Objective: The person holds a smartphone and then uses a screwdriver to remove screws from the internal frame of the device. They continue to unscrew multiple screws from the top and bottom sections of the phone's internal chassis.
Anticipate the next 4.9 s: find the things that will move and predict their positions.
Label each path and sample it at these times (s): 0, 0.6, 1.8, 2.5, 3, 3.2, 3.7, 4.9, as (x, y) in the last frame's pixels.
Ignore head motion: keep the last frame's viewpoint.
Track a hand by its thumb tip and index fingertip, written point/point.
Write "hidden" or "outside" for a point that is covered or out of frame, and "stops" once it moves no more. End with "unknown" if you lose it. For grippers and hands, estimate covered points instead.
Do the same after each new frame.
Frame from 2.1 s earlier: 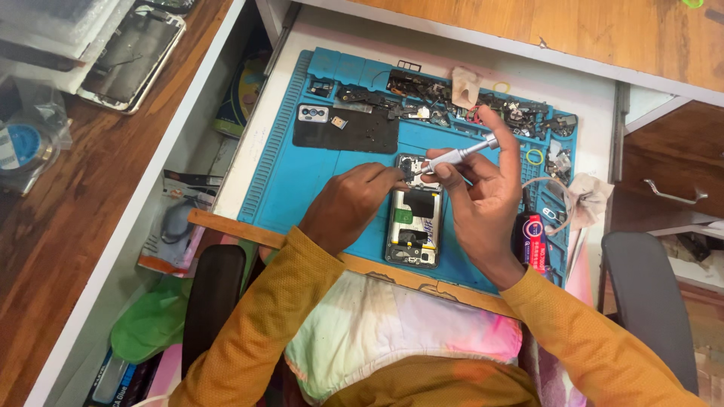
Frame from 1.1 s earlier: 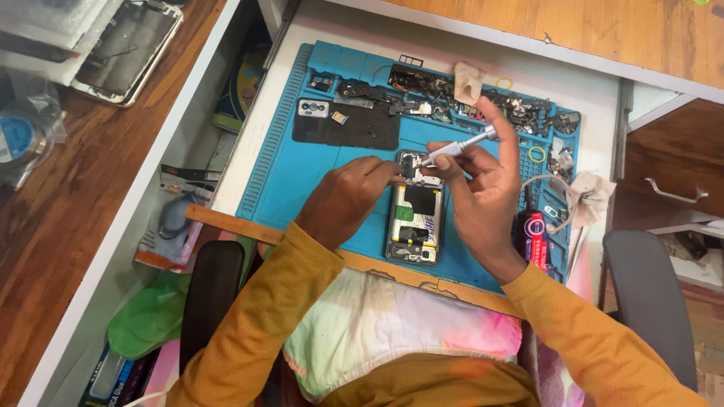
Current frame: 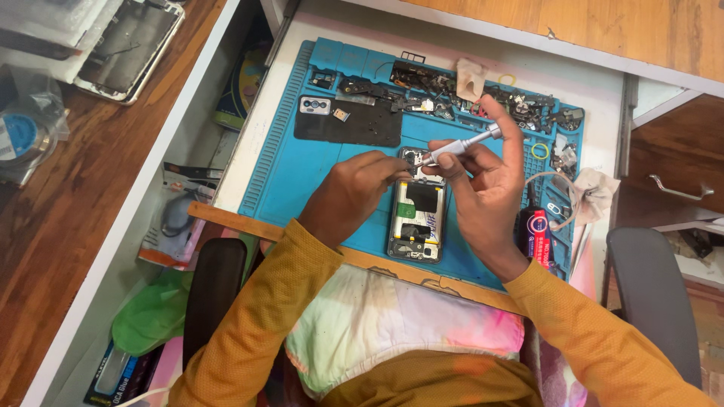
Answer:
silver precision screwdriver: (457, 147) (462, 146) (441, 144) (442, 146) (431, 148) (420, 153) (416, 155) (411, 162)
left hand: (395, 179)/(402, 168) (400, 180)/(404, 166) (380, 173)/(379, 174) (386, 178)/(379, 176) (384, 181)/(381, 178) (384, 181)/(382, 175) (386, 180)/(382, 177) (377, 180)/(379, 179)
right hand: (443, 156)/(487, 103) (449, 155)/(494, 101) (429, 146)/(454, 107) (428, 149)/(456, 105) (417, 161)/(433, 105) (420, 168)/(408, 118) (425, 162)/(404, 119) (421, 171)/(396, 133)

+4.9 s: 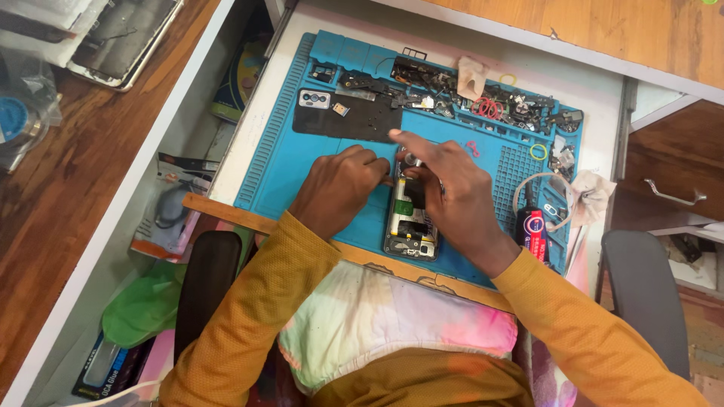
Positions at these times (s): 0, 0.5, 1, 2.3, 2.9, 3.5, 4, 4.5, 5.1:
silver precision screwdriver: (409, 159) (414, 156) (416, 156) (429, 154) (431, 153) (443, 142) (445, 126) (435, 132) (434, 134)
left hand: (375, 177)/(377, 176) (376, 177)/(378, 176) (371, 173)/(377, 172) (382, 173)/(385, 169) (385, 174)/(386, 170) (378, 171)/(379, 168) (389, 170)/(372, 169) (393, 173)/(371, 171) (392, 175)/(371, 172)
right hand: (419, 169)/(395, 129) (422, 163)/(410, 120) (424, 168)/(410, 124) (418, 166)/(448, 109) (418, 165)/(452, 107) (425, 153)/(466, 97) (429, 130)/(460, 81) (416, 139)/(445, 87) (412, 145)/(442, 91)

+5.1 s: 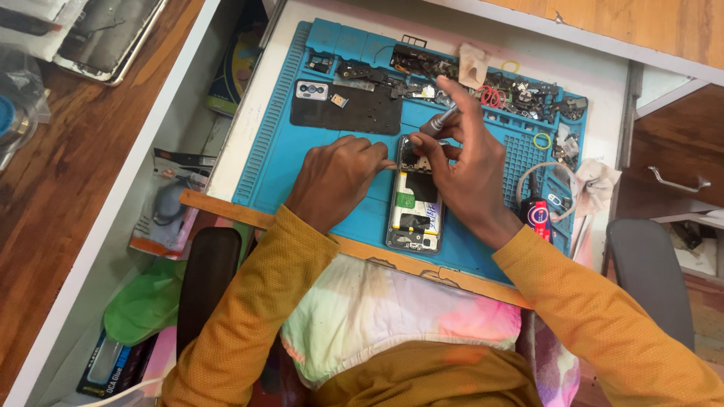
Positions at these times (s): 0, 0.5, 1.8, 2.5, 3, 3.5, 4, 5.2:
silver precision screwdriver: (436, 124) (428, 129) (418, 133) (416, 133) (423, 132) (442, 117) (436, 129) (438, 129)
right hand: (413, 136)/(443, 80) (412, 143)/(428, 86) (427, 142)/(410, 92) (422, 144)/(407, 98) (414, 148)/(419, 97) (433, 125)/(453, 72) (434, 133)/(458, 80) (437, 133)/(461, 79)

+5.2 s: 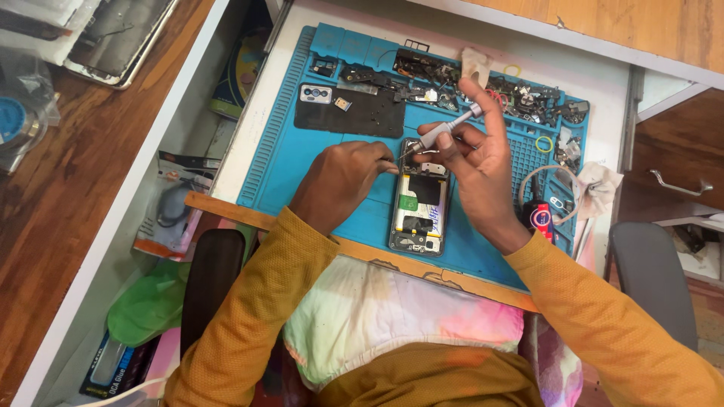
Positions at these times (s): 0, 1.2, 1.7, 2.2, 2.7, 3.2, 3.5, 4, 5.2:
silver precision screwdriver: (440, 132) (486, 113) (486, 113) (469, 120) (467, 121) (467, 121) (467, 121) (475, 120) (464, 119)
left hand: (392, 166)/(384, 160) (389, 165)/(371, 166) (388, 165)/(371, 166) (381, 166)/(376, 165) (389, 170)/(377, 165) (392, 173)/(373, 170) (397, 175)/(372, 173) stops
right hand: (440, 136)/(463, 83) (487, 114)/(509, 61) (485, 115)/(507, 62) (468, 126)/(470, 77) (473, 130)/(465, 75) (461, 130)/(465, 80) (472, 131)/(470, 77) (475, 125)/(483, 75) (464, 124)/(459, 86)

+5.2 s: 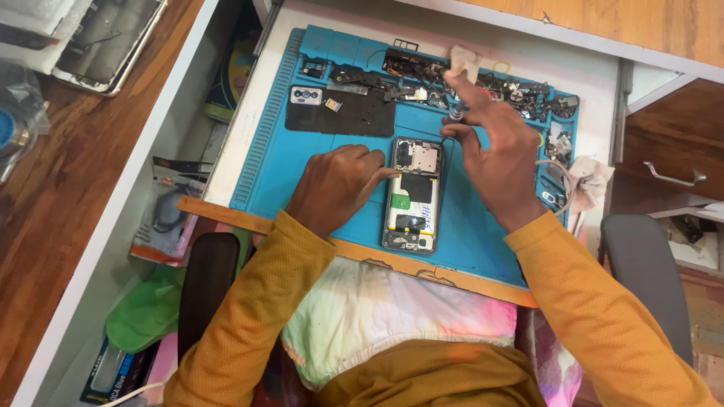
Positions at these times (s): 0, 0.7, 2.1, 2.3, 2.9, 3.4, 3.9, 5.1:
silver precision screwdriver: (455, 116) (455, 118) (437, 141) (438, 141) (473, 105) (470, 108) stops
right hand: (455, 121)/(448, 83) (468, 129)/(452, 75) (425, 154)/(462, 97) (426, 154)/(466, 95) (453, 109)/(496, 56) (451, 115)/(491, 56) stops

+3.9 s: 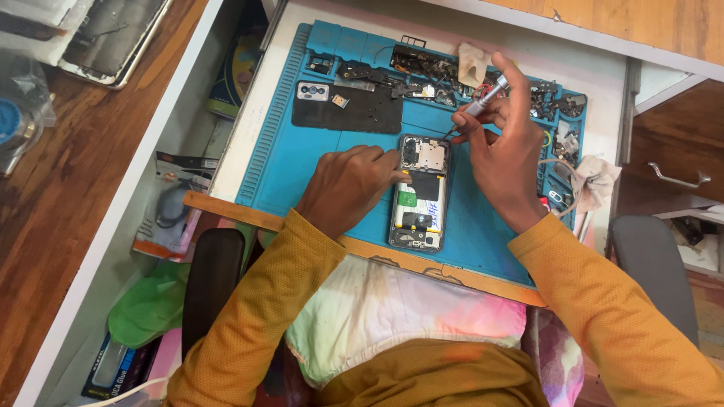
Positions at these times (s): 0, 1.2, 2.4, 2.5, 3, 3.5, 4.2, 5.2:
silver precision screwdriver: (476, 107) (475, 107) (472, 107) (473, 107) (471, 108) (472, 108) (470, 110) (459, 114)
left hand: (407, 179)/(383, 172) (404, 181)/(382, 174) (402, 180)/(384, 171) (402, 181)/(384, 172) (404, 182)/(385, 171) (403, 181)/(384, 173) (403, 181)/(385, 173) (380, 170)/(379, 168)
right hand: (456, 113)/(496, 55) (454, 115)/(496, 56) (456, 114)/(490, 57) (455, 114)/(489, 57) (453, 116)/(487, 58) (456, 115)/(488, 57) (454, 117)/(486, 60) (459, 122)/(461, 69)

